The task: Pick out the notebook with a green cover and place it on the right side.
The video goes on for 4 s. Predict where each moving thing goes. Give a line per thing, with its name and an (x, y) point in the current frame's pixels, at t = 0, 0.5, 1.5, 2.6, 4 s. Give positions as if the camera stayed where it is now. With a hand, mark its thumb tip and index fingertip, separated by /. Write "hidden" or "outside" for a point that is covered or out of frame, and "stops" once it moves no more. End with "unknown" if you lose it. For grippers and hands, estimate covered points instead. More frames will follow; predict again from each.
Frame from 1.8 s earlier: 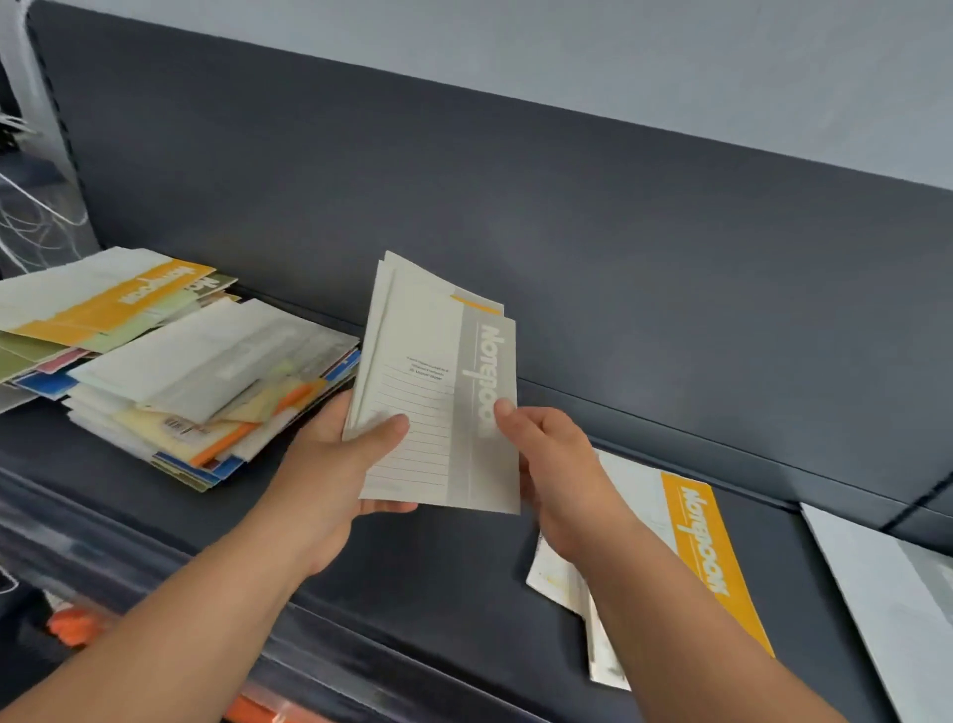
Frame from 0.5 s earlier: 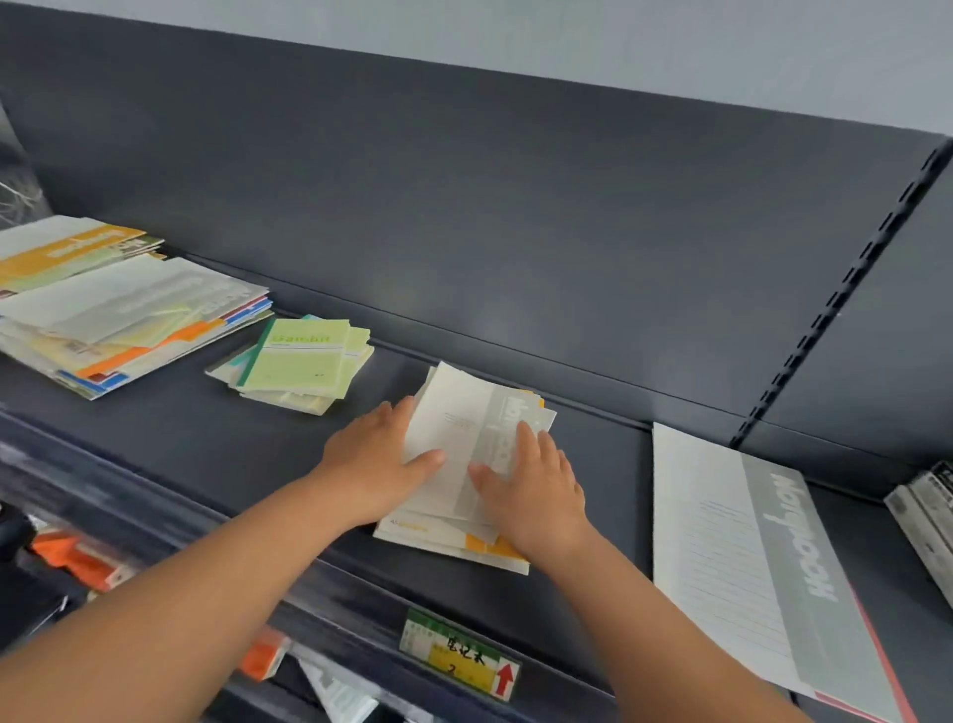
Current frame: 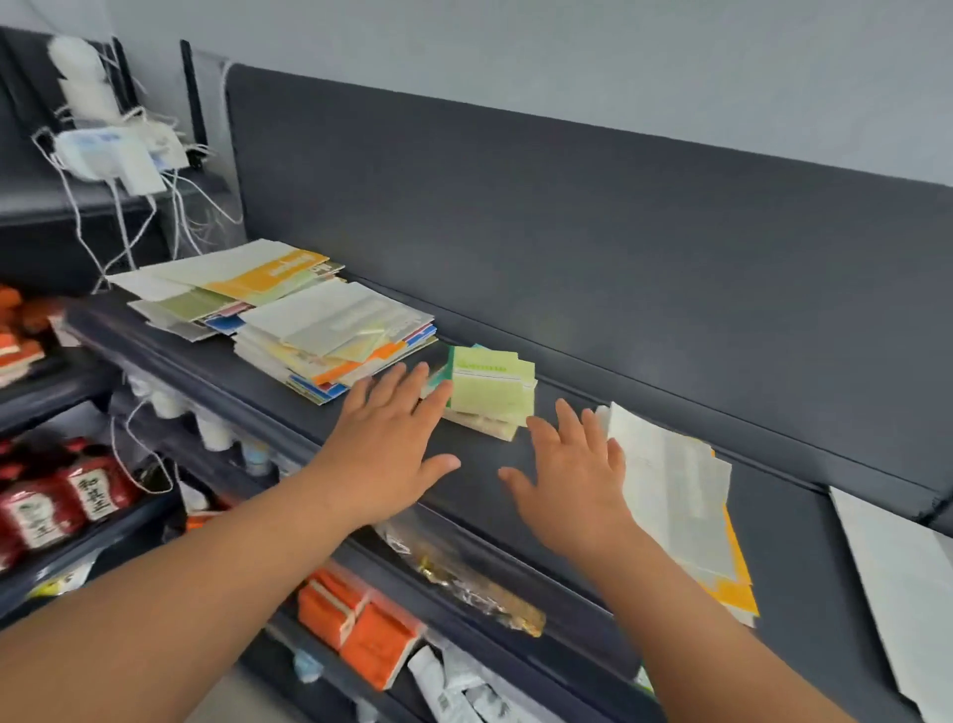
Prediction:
small gray-striped notebook: (340, 318) (340, 318) (324, 312) (332, 286) (409, 343)
left hand: (462, 444)/(450, 364) (214, 360)/(207, 292) (306, 299)/(313, 288) (314, 276)/(328, 265) (366, 320)/(387, 323)
right hand: (503, 460)/(531, 410) (292, 360)/(337, 341) (348, 315)/(384, 319) (353, 295)/(367, 286) (446, 361)/(452, 353)

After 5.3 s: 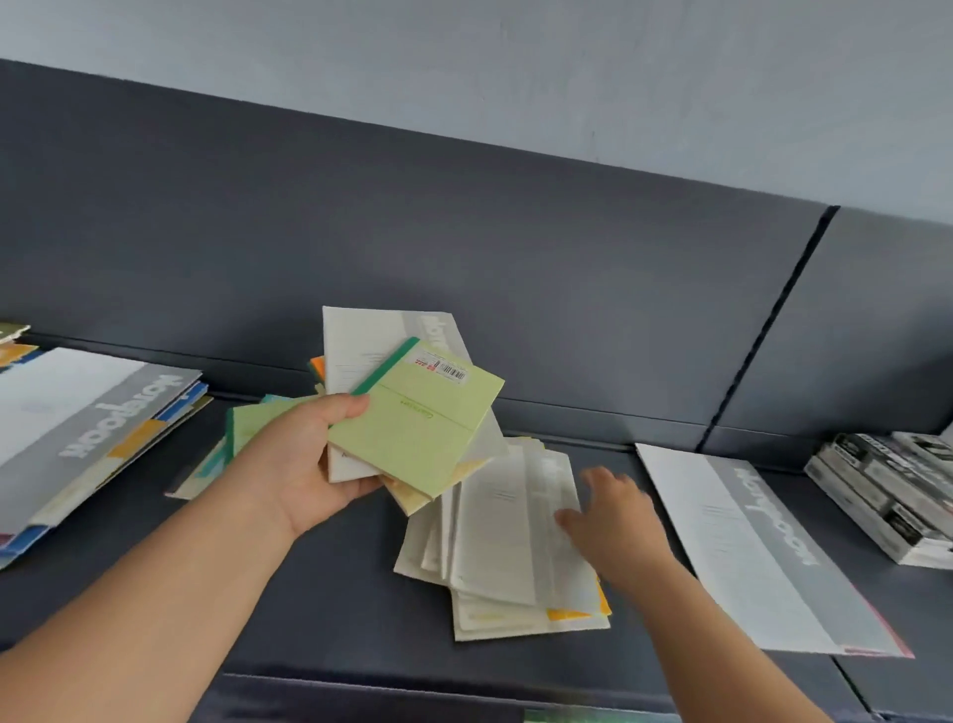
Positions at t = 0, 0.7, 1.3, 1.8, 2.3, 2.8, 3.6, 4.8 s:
small light green notebook: (417, 414) (355, 459) (296, 383) (282, 412) (270, 438) (270, 438) hidden hidden
small gray-striped notebook: (380, 350) (264, 403) (52, 341) (258, 373) (509, 426) (542, 516) stops
bunch of small yellow notebooks: (421, 489) (318, 548) (82, 422) (202, 478) (363, 425) (446, 455) (284, 448) (244, 435)
left hand: (378, 400)/(386, 391) (257, 437)/(276, 423) outside/(3, 326) (193, 376)/(213, 368) (346, 387)/(370, 393) (433, 414)/(433, 413) (230, 379)/(231, 403) (151, 398)/(136, 330)
right hand: (563, 505)/(583, 489) (367, 430)/(382, 425) (315, 394)/(277, 371) (317, 352)/(329, 372) (528, 435)/(525, 430) (527, 419)/(513, 445) (305, 432)/(328, 441) (212, 411)/(258, 364)

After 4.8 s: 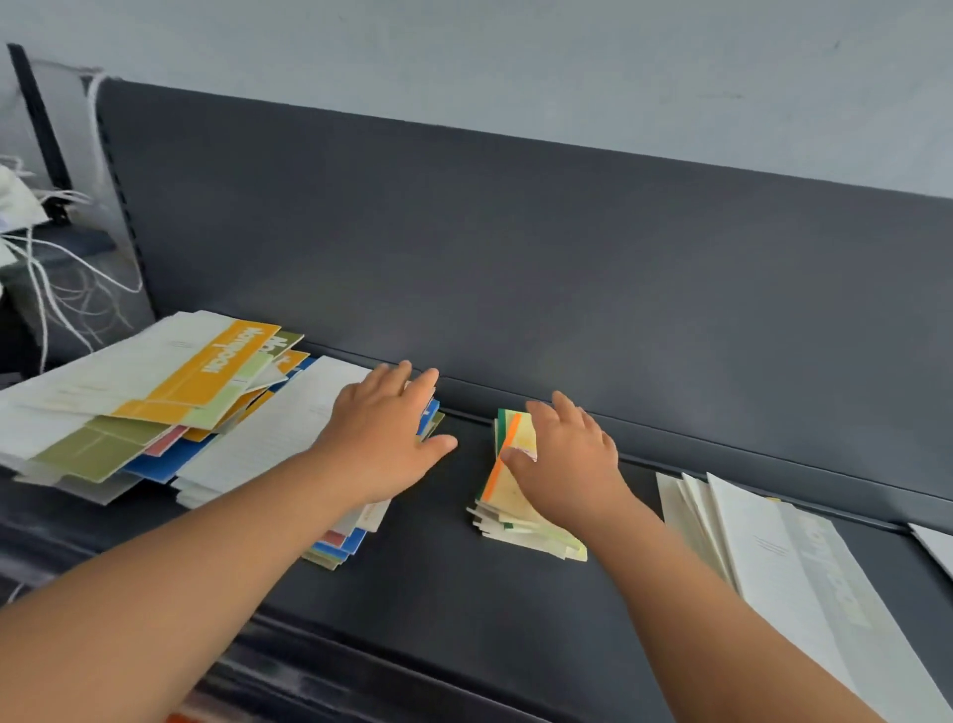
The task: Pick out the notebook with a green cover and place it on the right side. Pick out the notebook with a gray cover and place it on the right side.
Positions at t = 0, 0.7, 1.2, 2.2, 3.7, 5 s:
left hand: (457, 424)/(435, 357) (182, 350)/(181, 305) (236, 412)/(260, 367) (252, 318)/(285, 334) (239, 318)/(350, 308) (803, 473)/(810, 447)
right hand: (502, 442)/(528, 396) (283, 385)/(329, 365) (337, 439)/(386, 429) (392, 374)/(376, 360) (483, 421)/(504, 414) outside

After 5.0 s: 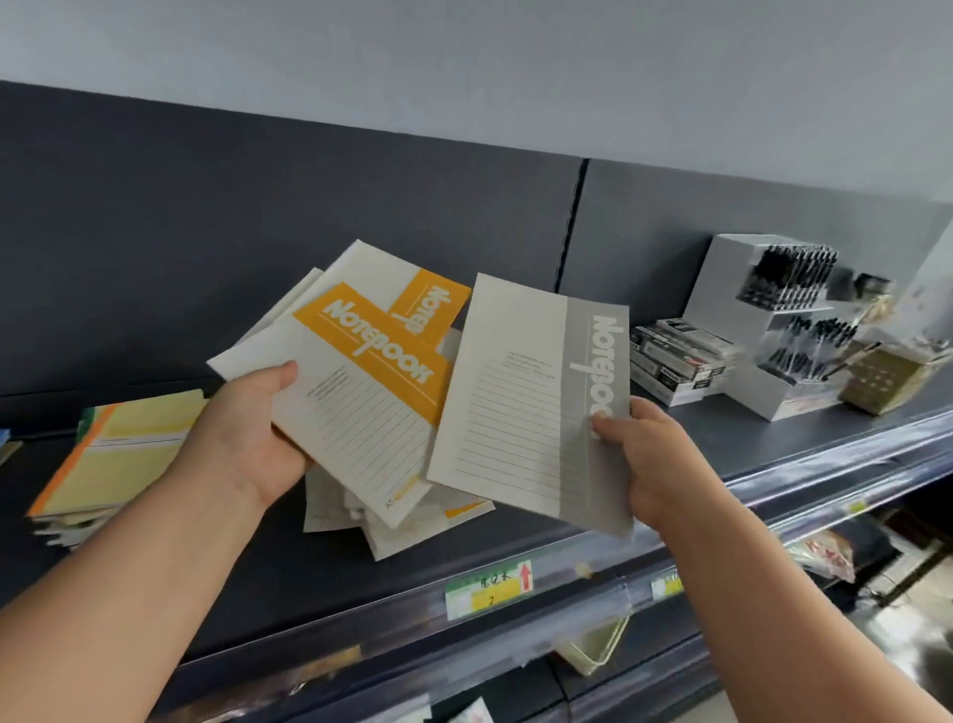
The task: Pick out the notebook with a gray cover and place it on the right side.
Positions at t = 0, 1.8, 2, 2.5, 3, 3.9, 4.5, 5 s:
left hand: (302, 361)/(316, 340) (454, 358)/(445, 338) (462, 340)/(445, 329) (416, 313)/(417, 320) (445, 346)/(457, 368) (95, 534)/(27, 446) outside outside
right hand: (590, 419)/(586, 406) (626, 324)/(617, 337) (577, 348)/(569, 348) (573, 337)/(558, 341) (496, 373)/(487, 372) (239, 469)/(245, 418) outside outside

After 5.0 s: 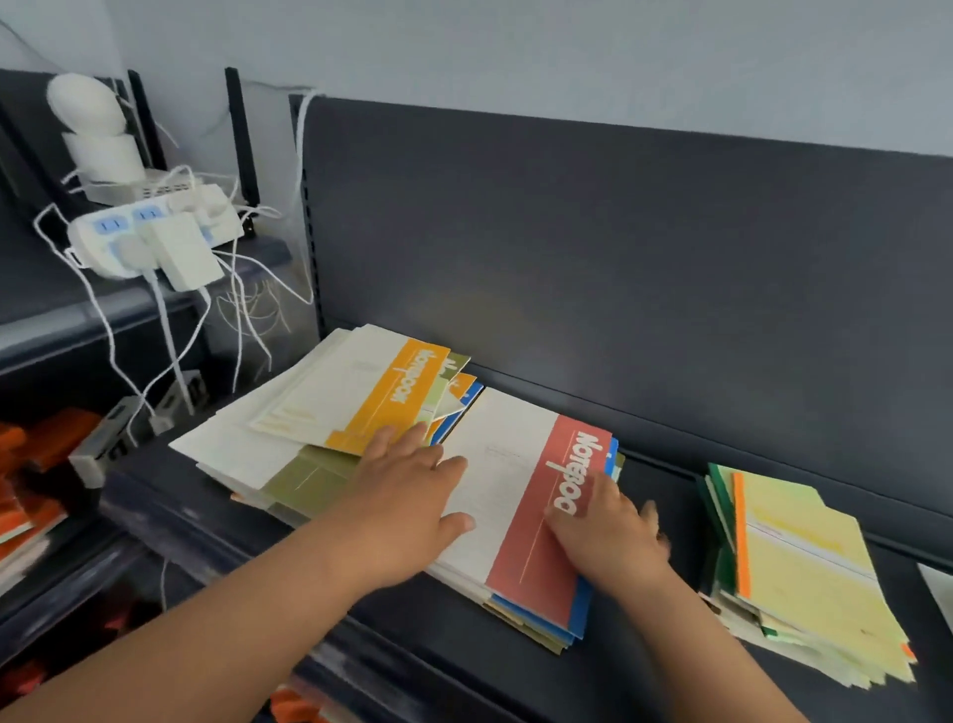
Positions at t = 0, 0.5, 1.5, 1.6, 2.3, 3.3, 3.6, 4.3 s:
left hand: (476, 504)/(466, 445) (481, 520)/(470, 496) (510, 440)/(532, 419) (531, 443)/(552, 428) outside outside outside outside
right hand: (549, 498)/(587, 479) (553, 474)/(554, 486) (646, 485)/(655, 504) (687, 499)/(703, 517) unknown

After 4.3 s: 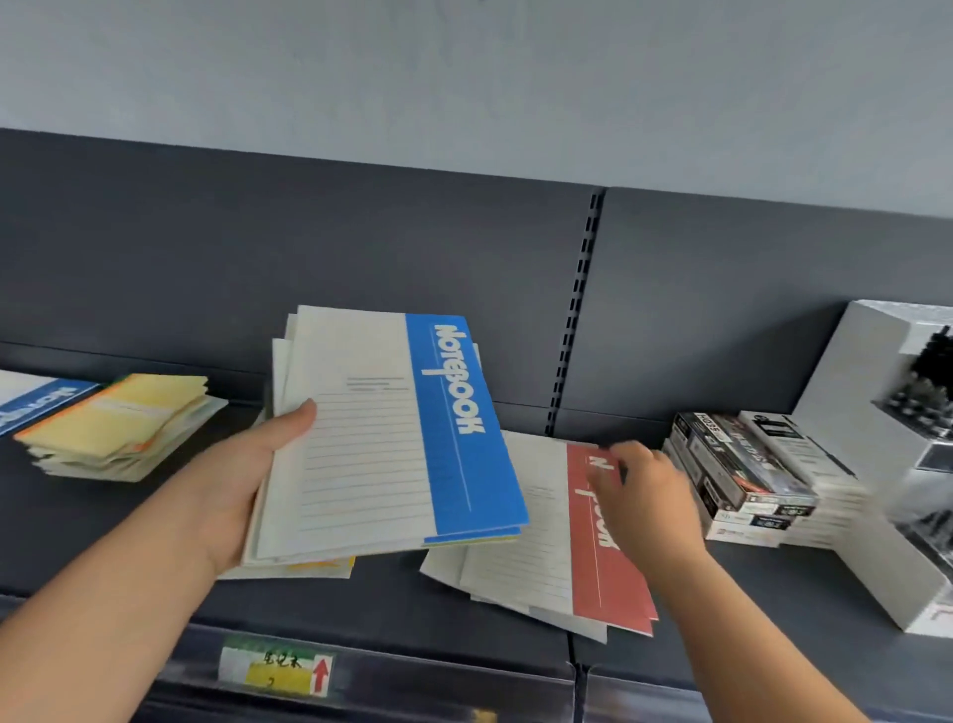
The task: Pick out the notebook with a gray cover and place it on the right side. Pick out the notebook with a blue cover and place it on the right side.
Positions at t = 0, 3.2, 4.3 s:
left hand: (311, 417)/(332, 442) (100, 419)/(115, 417) (98, 408)/(115, 401)
right hand: (593, 464)/(609, 463) (245, 389)/(248, 419) (226, 383)/(260, 396)

